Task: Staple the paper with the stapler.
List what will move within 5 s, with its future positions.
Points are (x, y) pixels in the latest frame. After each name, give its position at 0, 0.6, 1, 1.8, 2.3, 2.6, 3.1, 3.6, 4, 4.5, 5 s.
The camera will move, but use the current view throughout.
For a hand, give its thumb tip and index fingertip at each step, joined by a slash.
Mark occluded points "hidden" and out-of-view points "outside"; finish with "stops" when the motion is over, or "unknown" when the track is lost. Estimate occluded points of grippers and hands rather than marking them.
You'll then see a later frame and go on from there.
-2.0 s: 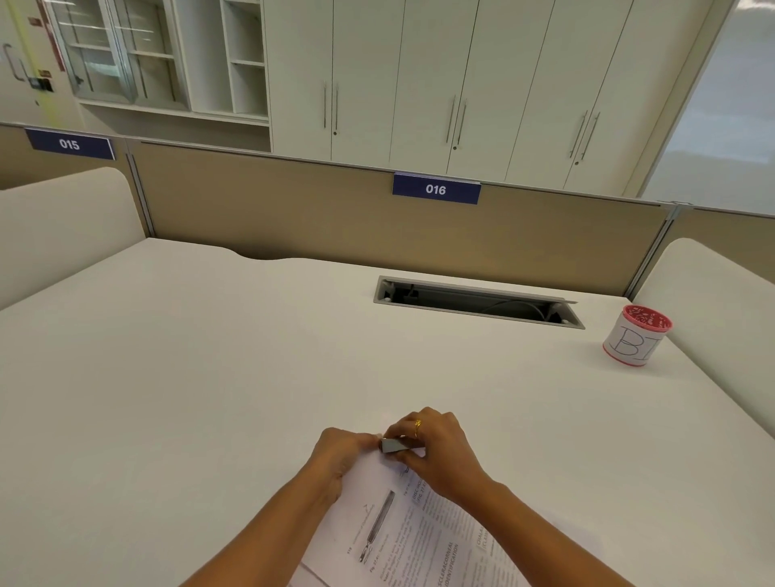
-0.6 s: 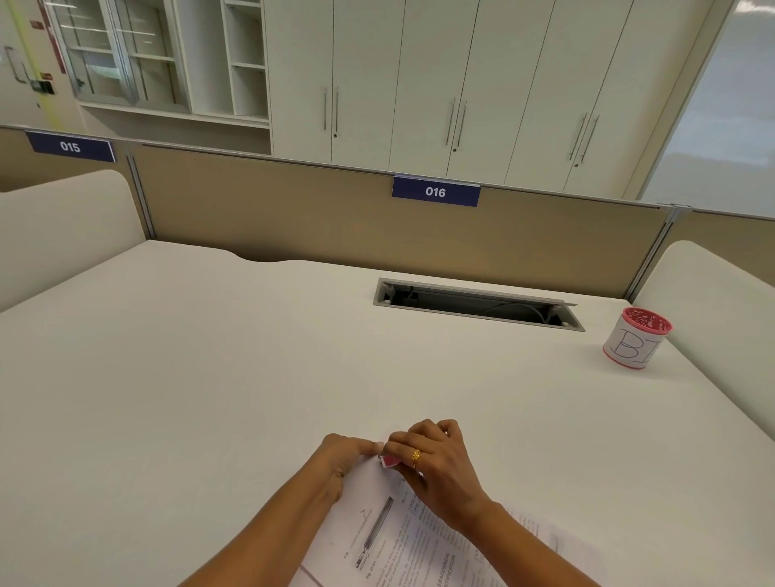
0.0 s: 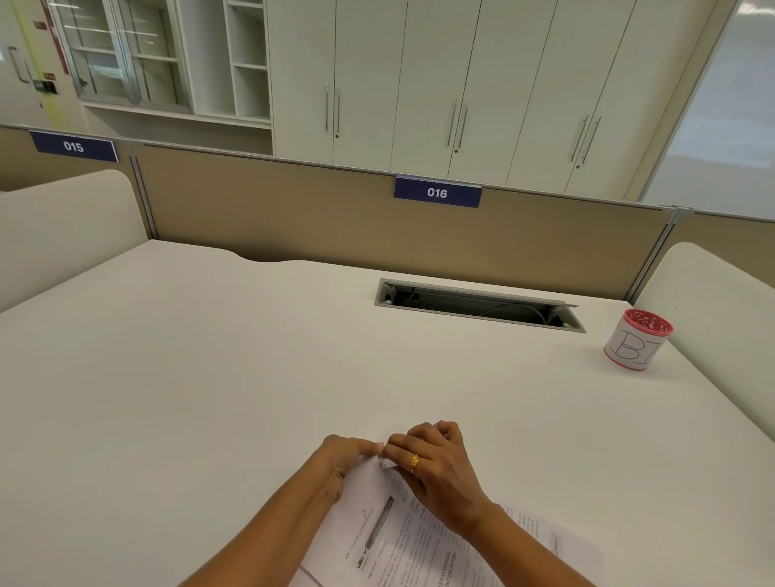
stack of printed paper sheets: (424, 542) (430, 540) (432, 539) (431, 537) (431, 537) (424, 530) (419, 508) (447, 476) (430, 451) (439, 396) (439, 367)
silver and pink stapler: (390, 461) (398, 450) (411, 445) (405, 445) (406, 446) (429, 418) (461, 445) (463, 390) (449, 402) (501, 374) (497, 402)
left hand: (384, 450)/(379, 452) (385, 441)/(377, 449) (385, 441)/(375, 452) (389, 451)/(375, 450) (386, 446)/(377, 452) (384, 439)/(364, 440) (394, 413)/(388, 414) (371, 352)/(370, 370) (396, 378)/(396, 370) (414, 347)/(418, 338) (401, 376)/(406, 362)
right hand: (388, 455)/(378, 449) (388, 461)/(385, 442) (396, 440)/(396, 422) (394, 442)/(394, 424) (395, 444)/(393, 426) (416, 412)/(414, 406) (417, 433)/(432, 422) (444, 382)/(448, 381) (433, 413)/(437, 401) (486, 372)/(490, 361) (496, 405)/(491, 393)

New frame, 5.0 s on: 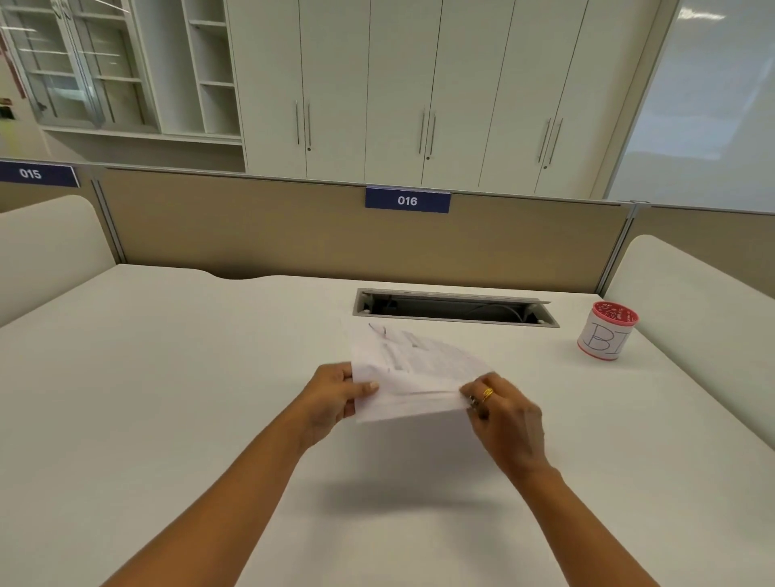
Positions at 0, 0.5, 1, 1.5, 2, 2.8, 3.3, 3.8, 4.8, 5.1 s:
stack of printed paper sheets: (414, 373) (419, 413) (435, 423) (443, 424) (443, 421) (445, 423) (427, 414) (428, 414) (425, 417) (426, 421)
silver and pink stapler: (473, 403) (460, 455) (447, 475) (404, 479) (399, 473) (386, 458) (387, 459) (391, 470) (400, 467) (414, 450)
left hand: (377, 385)/(382, 371) (368, 458)/(368, 447) (373, 476)/(374, 467) (363, 449)/(371, 459) (362, 447)/(370, 453) (358, 451)/(370, 458) (359, 449)/(375, 455) (360, 451)/(370, 451) (359, 451)/(364, 452) (361, 461)/(362, 463)
right hand: (473, 406)/(467, 395) (436, 465)/(441, 450) (426, 473)/(426, 442) (389, 466)/(386, 445) (385, 459)/(383, 439) (379, 455)/(376, 438) (379, 452)/(375, 434) (377, 452)/(377, 437) (386, 453)/(385, 438) (407, 441)/(404, 425)

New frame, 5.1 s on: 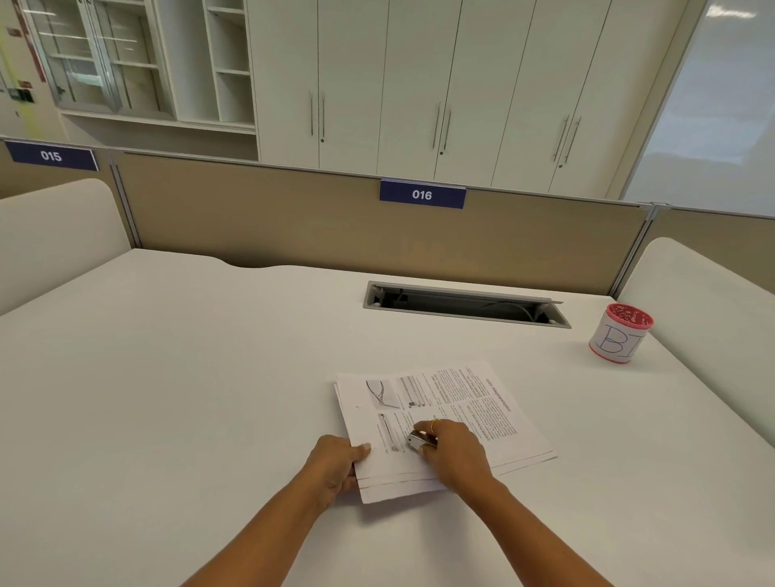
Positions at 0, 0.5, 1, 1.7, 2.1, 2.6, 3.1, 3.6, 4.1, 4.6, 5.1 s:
stack of printed paper sheets: (436, 415) (442, 419) (442, 418) (443, 419) (442, 418) (445, 417) (453, 416) (445, 418) (443, 415) (422, 435) (388, 484)
silver and pink stapler: (424, 443) (464, 462) (464, 462) (464, 462) (464, 462) (464, 462) (464, 462) (464, 462) (464, 462) (435, 445) (481, 449)
left hand: (369, 451)/(371, 453) (371, 448)/(372, 449) (371, 446)/(378, 448) (376, 454)/(377, 457) (375, 453)/(378, 457) (378, 452)/(376, 458) (381, 446)/(380, 459) (379, 448)/(379, 453) (370, 453)/(366, 450) (341, 449)/(344, 417) (324, 396)/(341, 383)
right hand: (416, 434)/(413, 418) (375, 442)/(380, 430) (378, 442)/(376, 440) (382, 448)/(383, 444) (382, 443)/(383, 442) (388, 438)/(383, 436) (393, 436)/(391, 432) (383, 441)/(384, 440) (402, 439)/(400, 437) (428, 443)/(422, 442) (468, 429)/(465, 431)

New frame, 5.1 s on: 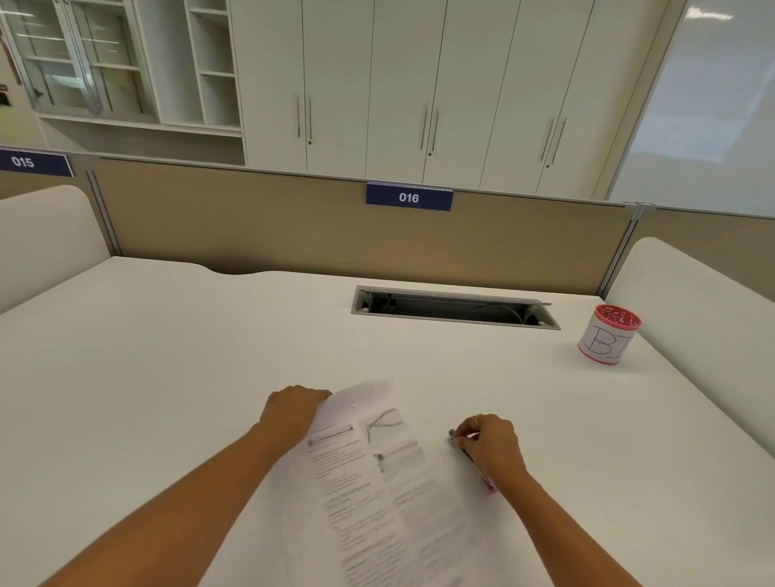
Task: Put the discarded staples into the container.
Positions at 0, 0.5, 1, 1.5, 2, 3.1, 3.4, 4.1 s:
stack of printed paper sheets: (378, 496) (325, 497) (337, 491) (342, 483) (326, 457) stops
silver and pink stapler: (471, 460) (473, 455) (471, 450) (469, 428) (497, 453) stops
left hand: (310, 407)/(328, 393) (301, 393)/(321, 373) (291, 394)/(306, 372) (294, 378)/(306, 364) (375, 395)/(375, 390) (415, 414)/(419, 421) (421, 419)/(426, 426) (504, 417)/(493, 414)
right hand: (458, 438)/(455, 439) (464, 428)/(462, 431) (464, 420)/(458, 424) (454, 419)/(449, 421) (439, 423)/(435, 423) (418, 419)/(418, 425) (425, 427)/(425, 433) (543, 432)/(544, 436)

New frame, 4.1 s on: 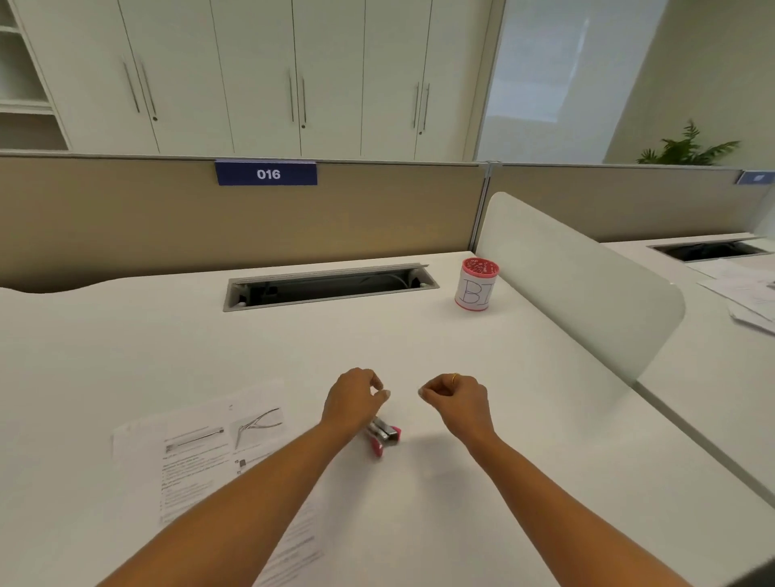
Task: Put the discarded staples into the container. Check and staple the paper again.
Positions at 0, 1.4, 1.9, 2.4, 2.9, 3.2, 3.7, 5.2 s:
stack of printed paper sheets: (212, 478) (212, 478) (212, 478) (212, 478) (212, 478) (212, 478) (201, 537) (261, 500)
left hand: (386, 385)/(378, 384) (427, 356)/(402, 338) (427, 357)/(403, 338) (424, 364)/(406, 346) (354, 393)/(338, 366) (253, 436)/(221, 415) (180, 479)/(130, 463) (204, 429)/(198, 442)
right hand: (420, 390)/(422, 393) (486, 263)/(485, 265) (483, 256)/(484, 261) (452, 290)/(454, 298) (366, 394)/(356, 390) (309, 437)/(308, 427) (273, 459)/(293, 424) (309, 445)/(327, 411)

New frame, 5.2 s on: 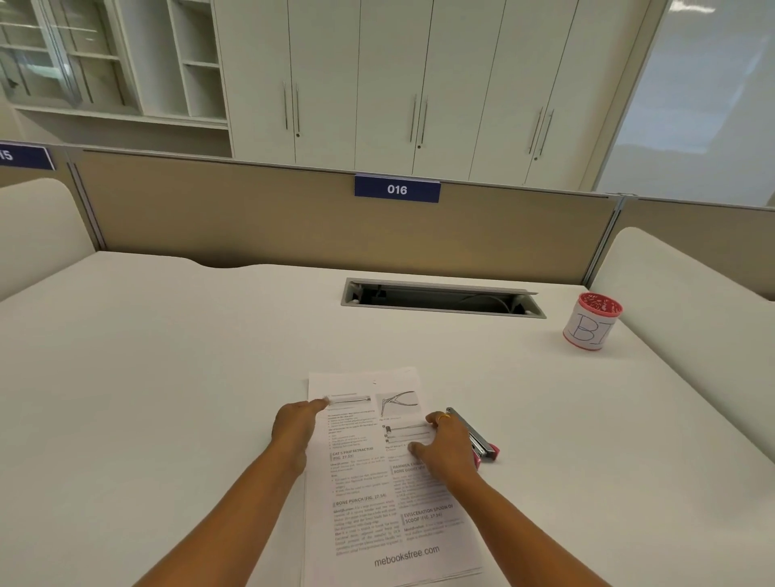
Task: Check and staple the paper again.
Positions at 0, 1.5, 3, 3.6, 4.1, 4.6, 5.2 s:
stack of printed paper sheets: (378, 472) (379, 395) (380, 333) (384, 332) (386, 334) (381, 340) (344, 313)
left hand: (327, 401)/(324, 410) (342, 354)/(352, 347) (341, 313)/(344, 309) (346, 319)/(346, 314) (350, 328)/(350, 322) (340, 308)/(341, 310) (298, 308)/(293, 301)
right hand: (408, 440)/(427, 414) (419, 379)/(423, 379) (421, 329)/(421, 324) (418, 337)/(418, 334) (418, 342)/(419, 338) (416, 329)/(421, 324) (432, 348)/(440, 338)

